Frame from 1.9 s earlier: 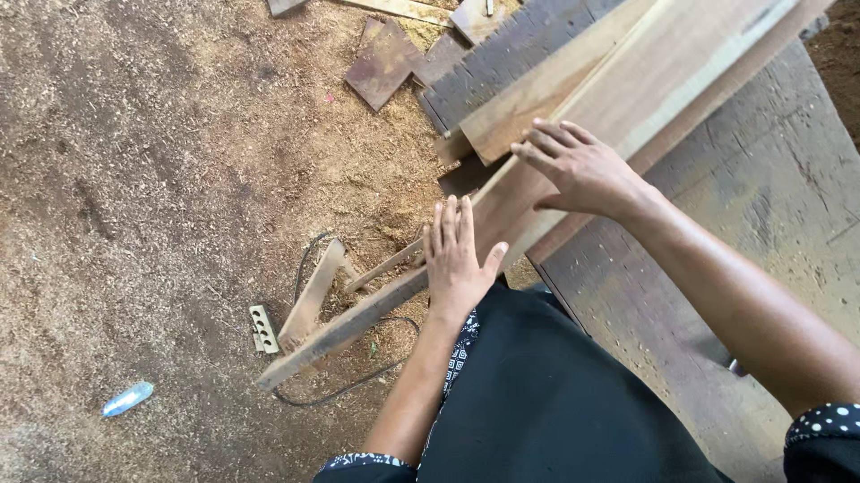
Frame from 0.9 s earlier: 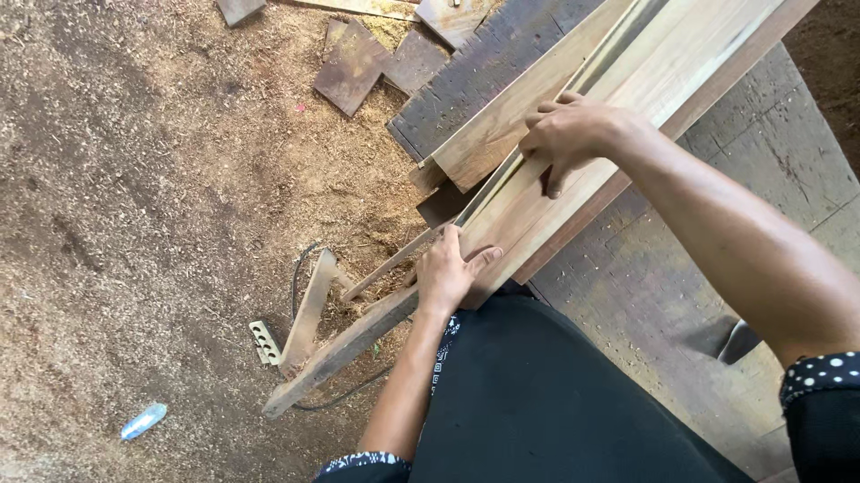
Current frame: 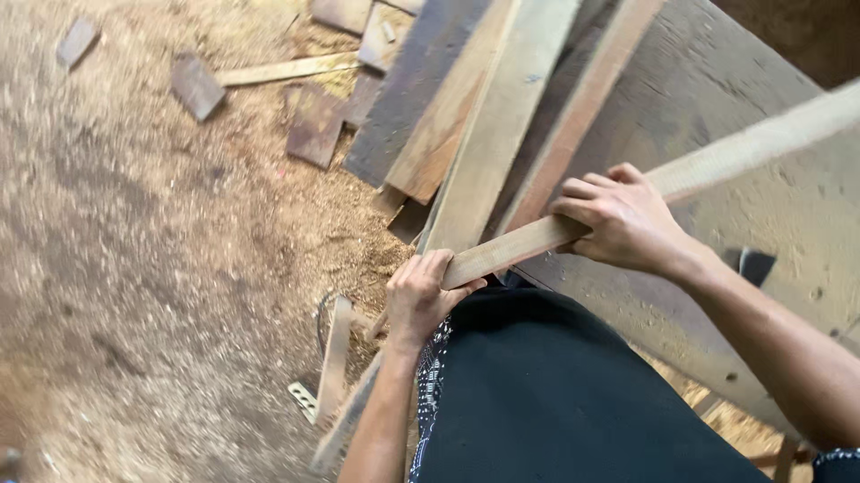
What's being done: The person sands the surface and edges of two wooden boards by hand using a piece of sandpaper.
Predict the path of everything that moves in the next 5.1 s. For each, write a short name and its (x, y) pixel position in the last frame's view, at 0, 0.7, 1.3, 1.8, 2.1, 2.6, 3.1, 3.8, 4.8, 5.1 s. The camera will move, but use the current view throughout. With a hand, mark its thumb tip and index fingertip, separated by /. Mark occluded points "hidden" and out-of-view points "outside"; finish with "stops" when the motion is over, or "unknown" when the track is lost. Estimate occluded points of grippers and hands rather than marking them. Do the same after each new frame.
reddish-brown wooden board with pale edge: (665, 184) outside outside (854, 427) outside outside (857, 438) (851, 448) (823, 409) (817, 405)
dark folded sandpaper: (755, 266) (755, 266) (755, 266) (739, 292) (741, 312) (743, 348) (787, 379) (819, 420) (791, 379) (823, 405)
left hand: (483, 286)/(451, 260) (620, 337)/(656, 310) (693, 352)/(734, 333) (697, 338)/(727, 330) (700, 357)/(732, 330) (691, 335)/(720, 326) (696, 353)/(717, 329) (737, 422)/(789, 394) (742, 377)/(768, 361) (729, 368)/(762, 358)
right hand: (570, 248)/(556, 214) (699, 382)/(711, 351) (753, 393)/(768, 373) (736, 315)/(751, 298) (737, 303)/(757, 286) (735, 362)/(740, 338) (773, 383)/(762, 369) (813, 430)/(804, 421) (801, 397)/(790, 378) (816, 409)/(815, 400)

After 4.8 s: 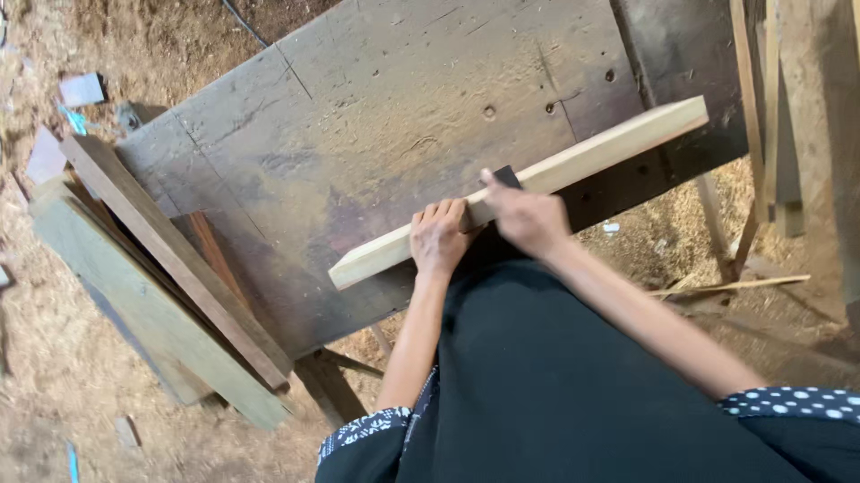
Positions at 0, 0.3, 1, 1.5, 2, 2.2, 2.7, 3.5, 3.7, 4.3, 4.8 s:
reddish-brown wooden board with pale edge: (519, 189) (509, 195) (504, 187) (516, 198) (507, 186) (513, 184) (513, 179) (503, 154) (499, 153) (511, 192) (509, 193)
dark folded sandpaper: (504, 180) (581, 132) (583, 121) (608, 123) (589, 113) (576, 126) (540, 149) (526, 115) (526, 117) (531, 154) (529, 156)
left hand: (478, 224)/(463, 202) (462, 233)/(457, 208) (469, 224)/(453, 201) (466, 241)/(461, 213) (468, 222)/(454, 199) (470, 224)/(456, 196) (485, 214)/(463, 187) (499, 201)/(472, 127) (490, 199)/(470, 126) (506, 236)/(485, 168) (496, 228)/(483, 163)
right hand: (510, 193)/(499, 183) (572, 151)/(572, 138) (574, 149)/(570, 146) (598, 135)/(590, 125) (582, 127)/(578, 121) (557, 140)/(554, 121) (526, 174)/(516, 149) (515, 141)/(506, 113) (516, 143)/(506, 115) (514, 176)/(507, 173) (519, 166)/(519, 168)

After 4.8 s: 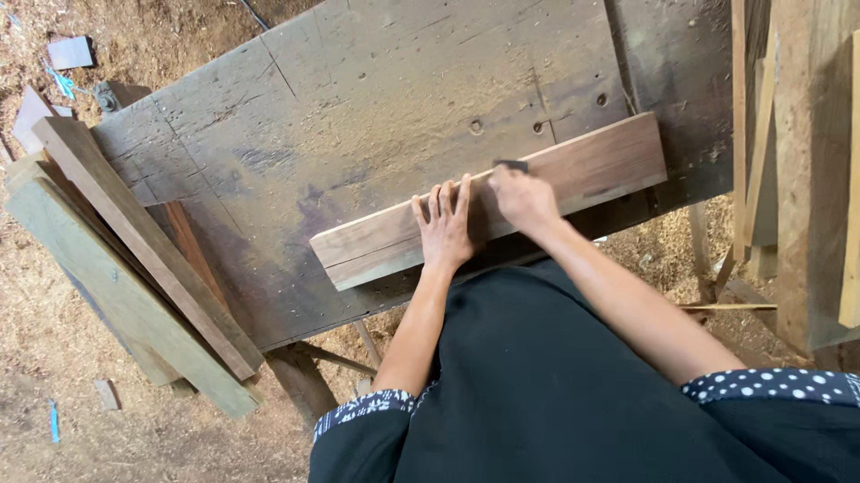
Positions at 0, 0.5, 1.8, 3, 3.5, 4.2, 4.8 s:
reddish-brown wooden board with pale edge: (490, 204) (492, 199) (491, 201) (494, 204) (493, 201) (508, 194) (493, 198)
dark folded sandpaper: (512, 169) (571, 145) (543, 153) (601, 136) (539, 149) (611, 127) (543, 144)
left hand: (475, 237)/(465, 172) (490, 245)/(468, 172) (466, 221)/(437, 188) (465, 217)/(436, 187) (457, 218)/(432, 187) (432, 223)/(408, 191) (422, 228)/(399, 197)
right hand: (502, 177)/(503, 179) (562, 160)/(562, 162) (533, 170)/(539, 169) (589, 145)/(589, 148) (539, 157)/(540, 157) (577, 135)/(586, 136) (524, 155)/(530, 151)

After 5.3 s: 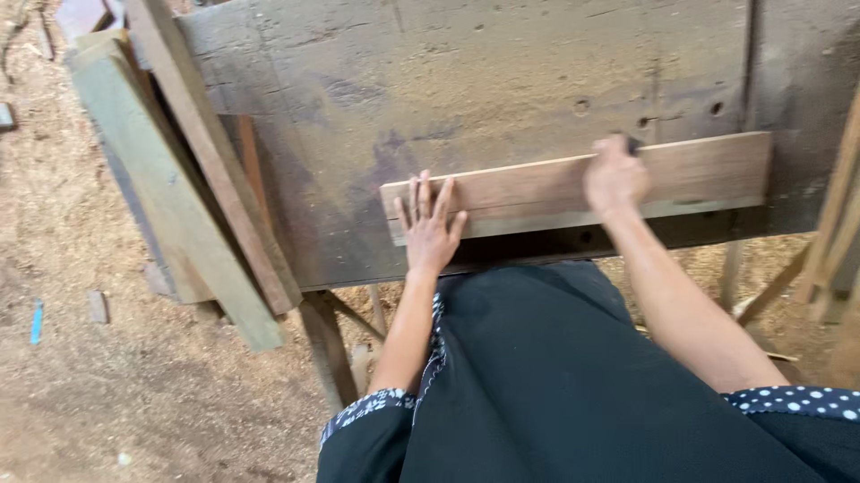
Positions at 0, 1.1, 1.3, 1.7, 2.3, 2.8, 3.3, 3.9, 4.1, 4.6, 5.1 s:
reddish-brown wooden board with pale edge: (575, 190) (554, 195) (551, 193) (555, 190) (569, 193) (569, 188) (583, 186) (604, 188) (590, 188) (585, 191) (579, 186)
dark folded sandpaper: (628, 145) (503, 159) (459, 170) (456, 183) (471, 205) (584, 186) (583, 178) (570, 177) (494, 192) (472, 176) (541, 164)
left hand: (465, 214)/(449, 179) (398, 197)/(396, 169) (391, 189)/(388, 166) (390, 188)/(397, 174) (410, 199)/(407, 182) (435, 245)/(433, 176) (437, 243)/(439, 174) (442, 247)/(449, 171) (430, 230)/(442, 173) (442, 238)/(413, 177) (441, 213)/(424, 171)
right hand: (604, 150)/(608, 146) (465, 168)/(476, 169) (441, 180)/(454, 183) (438, 196)/(437, 190) (460, 214)/(462, 219) (562, 185)/(564, 190) (560, 183)/(556, 182) (539, 182)/(551, 174) (477, 202)/(484, 195) (458, 186)/(465, 190) (516, 171)/(526, 172)

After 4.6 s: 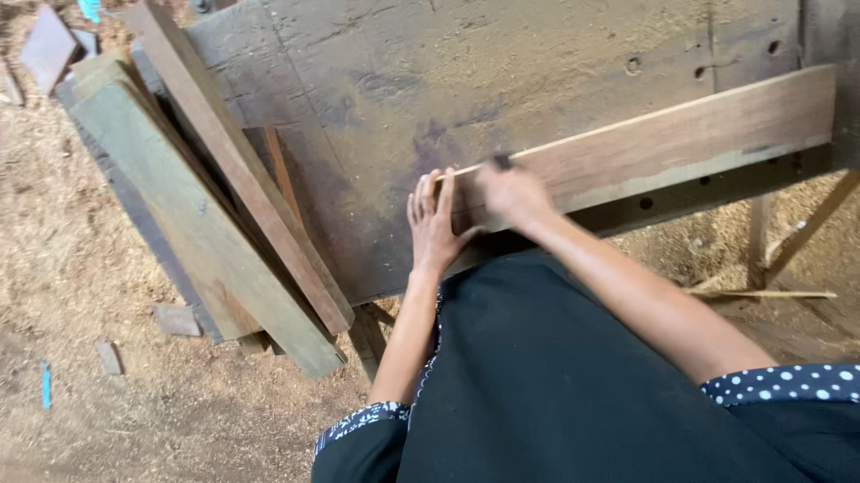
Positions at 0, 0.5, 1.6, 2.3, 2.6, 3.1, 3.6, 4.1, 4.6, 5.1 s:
reddish-brown wooden board with pale edge: (632, 157) (625, 153) (590, 163) (596, 158) (602, 153) (606, 154) (600, 153) stops
dark folded sandpaper: (500, 164) (571, 140) (748, 80) (676, 120) (688, 120) (699, 133) (754, 90) (772, 101) (770, 107) (764, 124)
left hand: (483, 231)/(447, 172) (479, 205)/(458, 164) (598, 155)/(588, 119) (600, 153)/(588, 118) (608, 154)/(596, 112) (614, 166)/(611, 120) (622, 170)/(619, 125) stops
right hand: (487, 176)/(493, 179) (547, 151)/(554, 151) (724, 92)/(722, 106) (667, 124)/(660, 135) (684, 127)/(676, 139) (697, 139)/(690, 145) (728, 96)/(719, 105) (755, 101)/(749, 111) (768, 118)/(760, 130) (749, 127)/(740, 134)

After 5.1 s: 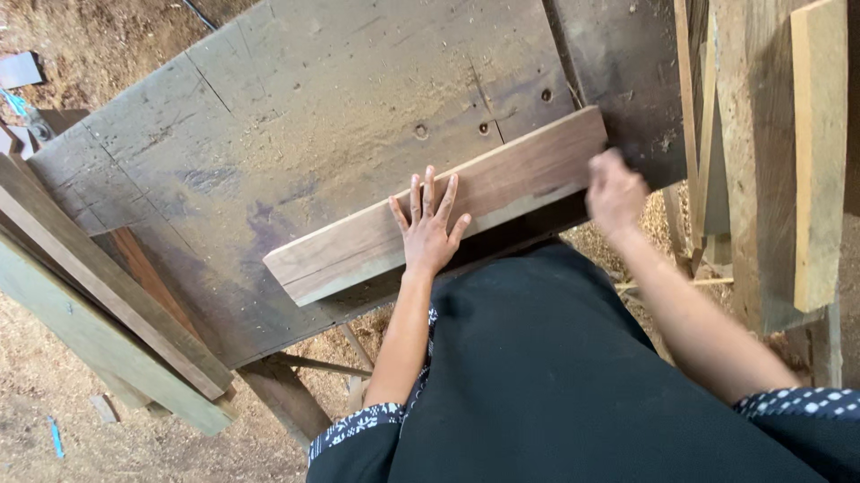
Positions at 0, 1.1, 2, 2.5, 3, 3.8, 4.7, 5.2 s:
reddish-brown wooden board with pale edge: (441, 207) (445, 210) (443, 211) (447, 205) (434, 175) (432, 181) (449, 206) (447, 213)
dark folded sandpaper: (610, 156) (600, 119) (550, 131) (562, 137) (549, 103) (570, 100) (555, 137) (548, 147)
left hand: (469, 218)/(454, 178) (475, 216)/(457, 173) (454, 243)/(452, 176) (459, 247)/(452, 163) (441, 197)/(439, 158) (441, 193)/(445, 161) (454, 217)/(462, 183) (473, 213)/(472, 180)
right hand: (593, 162)/(592, 166) (574, 123)/(580, 126) (533, 144)/(542, 145) (541, 159)/(547, 159) (523, 115)/(534, 118) (542, 110)/(545, 116) (535, 153)/(537, 157) (537, 153)/(539, 159)

